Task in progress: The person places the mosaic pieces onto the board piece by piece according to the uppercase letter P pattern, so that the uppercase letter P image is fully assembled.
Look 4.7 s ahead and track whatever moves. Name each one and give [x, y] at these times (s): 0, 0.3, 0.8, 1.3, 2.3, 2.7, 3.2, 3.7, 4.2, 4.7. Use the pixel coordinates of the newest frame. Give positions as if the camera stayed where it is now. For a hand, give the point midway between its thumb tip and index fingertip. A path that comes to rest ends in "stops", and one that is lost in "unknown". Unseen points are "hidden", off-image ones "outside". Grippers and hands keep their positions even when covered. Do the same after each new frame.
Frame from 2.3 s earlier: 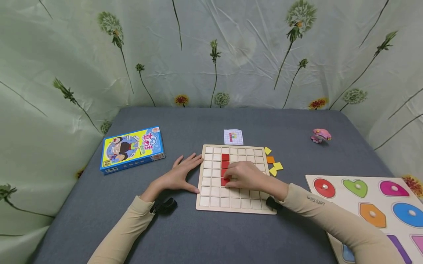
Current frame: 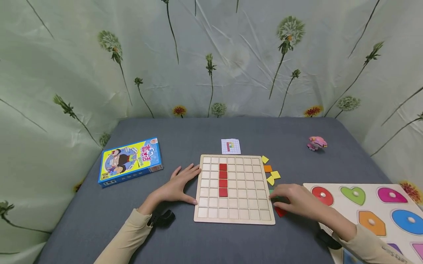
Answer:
red square tile: [280, 212] [280, 212] [281, 211] [280, 209] [276, 205] [269, 204] [251, 201] [240, 200] [233, 201] [228, 202]
right hand: [271, 205] [274, 211] [278, 216] [278, 213] [274, 209] [266, 208] [248, 204] [237, 203] [229, 204] [224, 205]

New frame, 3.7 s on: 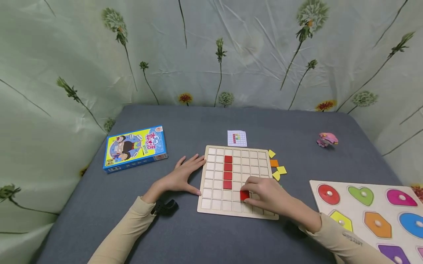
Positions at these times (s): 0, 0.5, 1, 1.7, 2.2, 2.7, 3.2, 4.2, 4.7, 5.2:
red square tile: [245, 195] [236, 196] [232, 196] [227, 195] stops
right hand: [241, 198] [233, 198] [228, 199] [224, 198] [224, 197] [227, 195] [248, 179] [270, 165] stops

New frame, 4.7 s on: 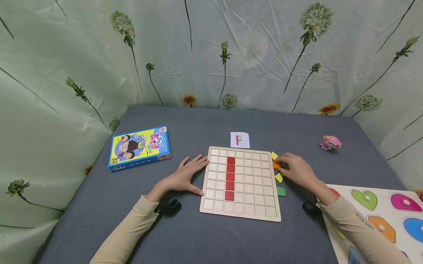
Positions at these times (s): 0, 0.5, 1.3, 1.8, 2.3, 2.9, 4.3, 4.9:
orange square tile: [277, 165] [276, 165] [277, 162] [271, 163] [262, 163] [252, 163] [241, 161] [240, 160]
right hand: [276, 166] [276, 166] [277, 165] [269, 164] [261, 164] [250, 164] [238, 163] [236, 162]

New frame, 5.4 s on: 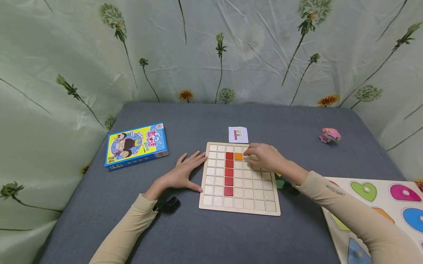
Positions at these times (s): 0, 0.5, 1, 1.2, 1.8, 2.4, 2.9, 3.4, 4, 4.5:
green square tile: [280, 184] [280, 184] [280, 184] [280, 184] [280, 184] [280, 185] [283, 183] [280, 181] [273, 179] [258, 174]
right hand: [244, 160] [257, 164] [266, 168] [269, 171] [277, 180] [279, 187] [282, 186] [280, 184] [272, 181] [256, 176]

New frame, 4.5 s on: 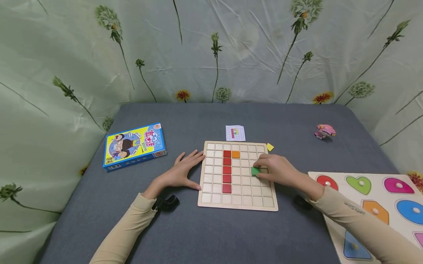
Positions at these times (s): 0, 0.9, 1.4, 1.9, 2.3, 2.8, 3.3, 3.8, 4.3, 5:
green square tile: [255, 171] [243, 170] [238, 170] stops
right hand: [254, 173] [241, 172] [236, 173] [234, 174] [237, 169] [253, 159] [263, 153] [269, 149] [272, 153] [272, 154]

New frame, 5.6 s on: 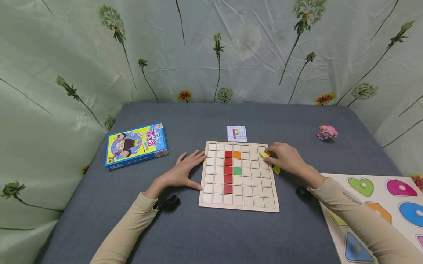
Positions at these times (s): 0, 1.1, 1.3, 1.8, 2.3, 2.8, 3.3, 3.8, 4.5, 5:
yellow quarter-circle tile: [264, 155] [252, 156] [250, 155] [246, 154] stops
right hand: [264, 157] [249, 158] [247, 158] [243, 157] [243, 156] [249, 154] [263, 154] [274, 158] [284, 163] [283, 166]

